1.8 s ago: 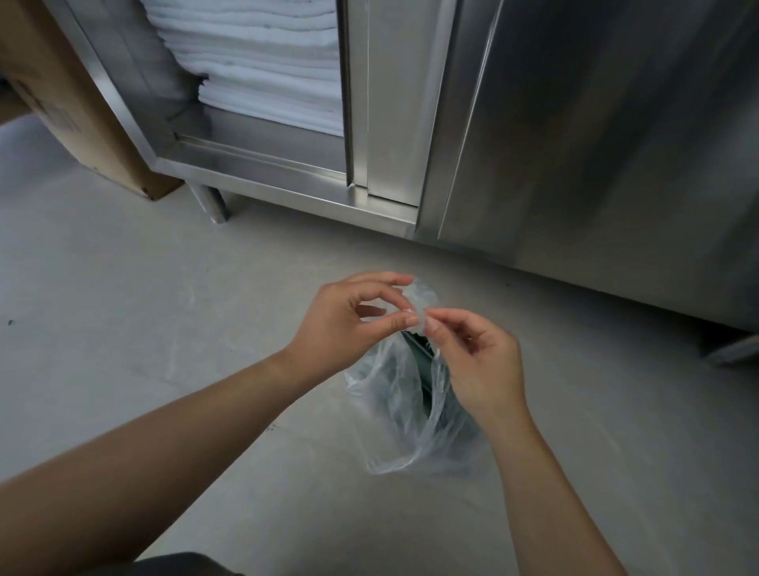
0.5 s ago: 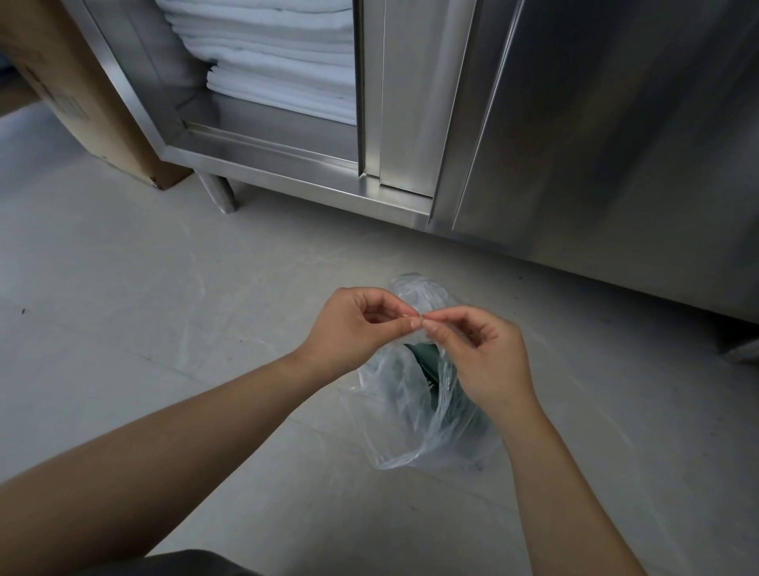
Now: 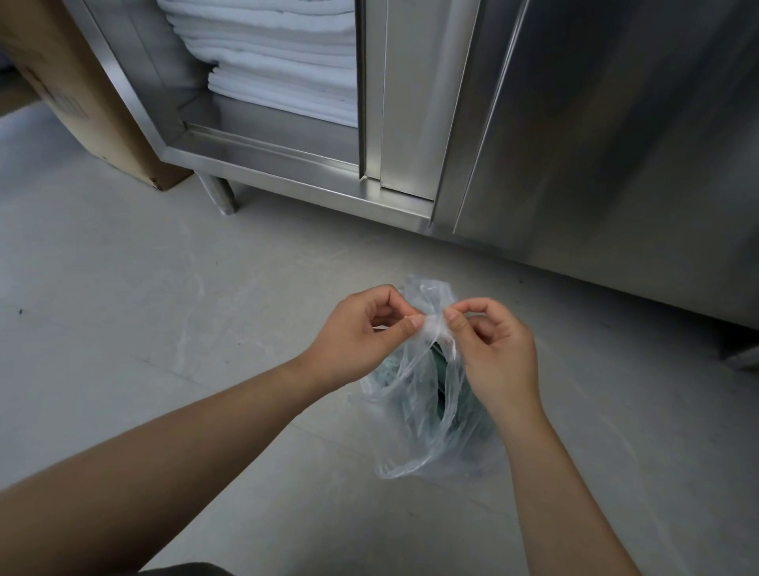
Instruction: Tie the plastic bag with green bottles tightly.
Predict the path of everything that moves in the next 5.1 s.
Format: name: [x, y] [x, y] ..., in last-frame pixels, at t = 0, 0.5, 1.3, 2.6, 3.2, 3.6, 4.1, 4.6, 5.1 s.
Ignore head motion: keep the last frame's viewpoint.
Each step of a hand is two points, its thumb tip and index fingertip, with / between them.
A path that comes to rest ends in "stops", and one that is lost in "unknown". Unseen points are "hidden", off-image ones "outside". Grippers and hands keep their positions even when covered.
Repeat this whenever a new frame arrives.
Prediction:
clear plastic bag with green bottles: [431, 386] [436, 387] [438, 384] [459, 386] [453, 388] [449, 386] stops
left hand: [419, 320]/[415, 323] [434, 330]/[429, 322] [435, 316]/[438, 305] [482, 333]/[487, 320] [463, 333]/[470, 328] [472, 340]/[468, 327] [458, 332]/[462, 329] [457, 331]/[461, 327] [443, 337]/[446, 325]
right hand: [447, 308]/[448, 316] [431, 330]/[436, 303] [442, 332]/[452, 303] [483, 329]/[492, 325] [476, 330]/[477, 320] [472, 329]/[474, 316] [462, 346]/[469, 327] [457, 334]/[462, 323] [480, 330]/[482, 335]

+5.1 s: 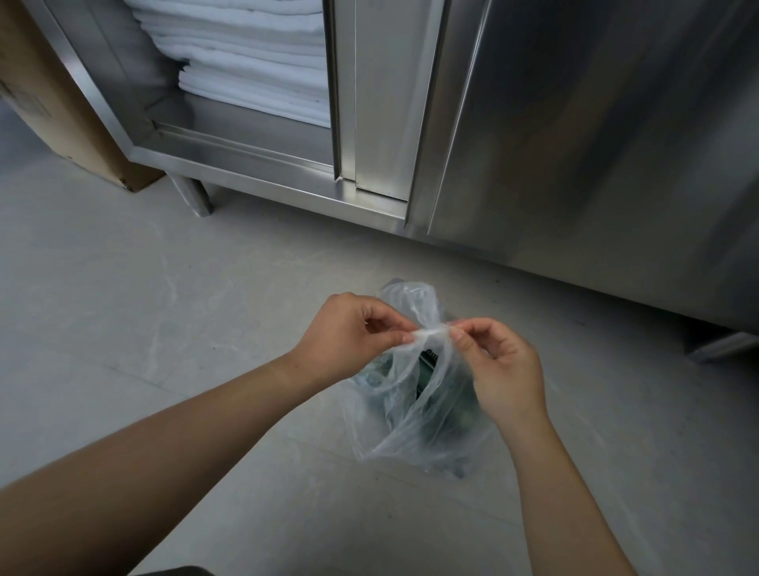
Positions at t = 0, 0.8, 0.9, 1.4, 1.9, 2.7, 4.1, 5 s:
left hand: [414, 337]/[418, 325] [433, 332]/[430, 324] [450, 342]/[439, 329] [436, 338]/[435, 330] [446, 336]/[434, 328] [438, 336]/[440, 321] [410, 332]/[412, 322] [421, 355]/[423, 346]
right hand: [451, 329]/[452, 334] [471, 334]/[470, 340] [464, 335]/[466, 343] [461, 333]/[461, 340] [453, 330]/[450, 335] [463, 328]/[460, 333] [470, 335]/[469, 343] [439, 366]/[448, 348]

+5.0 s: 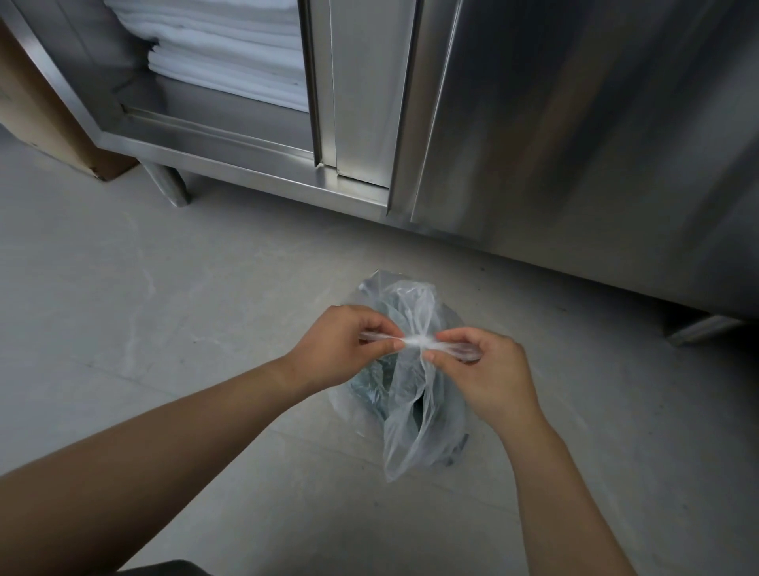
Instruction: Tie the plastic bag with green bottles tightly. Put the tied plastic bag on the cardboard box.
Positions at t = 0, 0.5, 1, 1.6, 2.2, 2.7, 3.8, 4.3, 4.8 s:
clear plastic bag with green bottles: [404, 380] [404, 379] [405, 409] [399, 431] [395, 445] [395, 439] [391, 387] [386, 406] [381, 396]
left hand: [404, 343]/[406, 335] [397, 330]/[397, 322] [346, 342]/[348, 341] [360, 402]/[356, 392] [369, 457]/[369, 439] [364, 414]/[366, 418] [347, 366]/[346, 361] [342, 380]/[348, 371] [328, 383]/[330, 340]
right hand: [422, 354]/[431, 335] [436, 338]/[441, 343] [490, 369]/[494, 374] [457, 386]/[461, 368] [427, 457]/[430, 429] [441, 425]/[441, 427] [461, 377]/[461, 380] [433, 384]/[438, 356] [355, 392]/[370, 343]

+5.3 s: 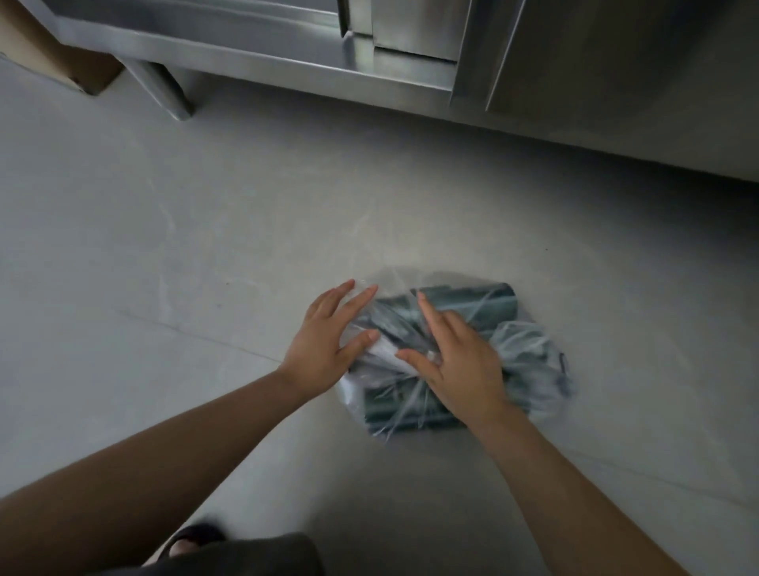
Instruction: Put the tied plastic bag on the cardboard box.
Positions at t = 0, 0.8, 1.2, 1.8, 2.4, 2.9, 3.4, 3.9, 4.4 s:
clear plastic bag with green bottles: [439, 356] [427, 390] hidden hidden hidden hidden hidden hidden hidden
right hand: [398, 343]/[419, 294] [430, 318]/[427, 307] unknown

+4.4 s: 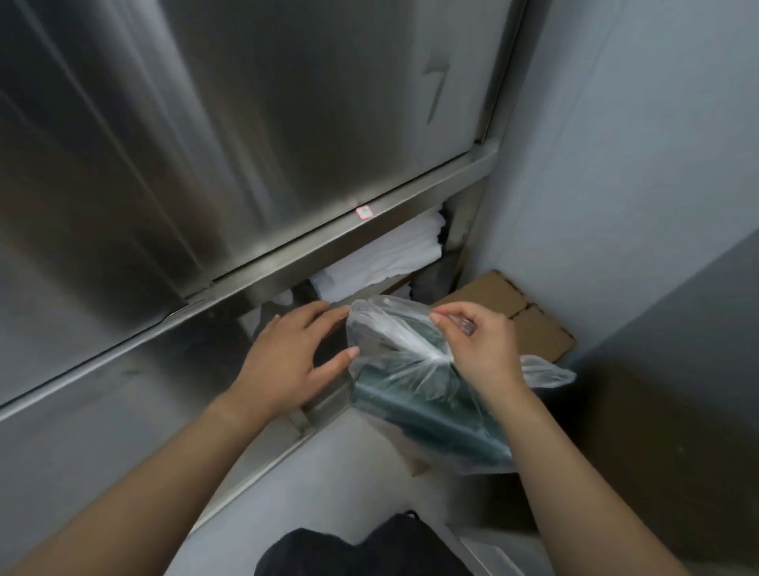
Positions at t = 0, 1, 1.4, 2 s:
clear plastic bag with green bottles: [429, 388] [529, 287] [531, 303] [519, 307]
left hand: [355, 349]/[347, 304] [510, 238]/[510, 231] [508, 264]/[507, 256] [498, 276]/[497, 268]
right hand: [433, 313]/[431, 313] [553, 256]/[552, 256] [547, 279]/[546, 279] [528, 293]/[535, 292]

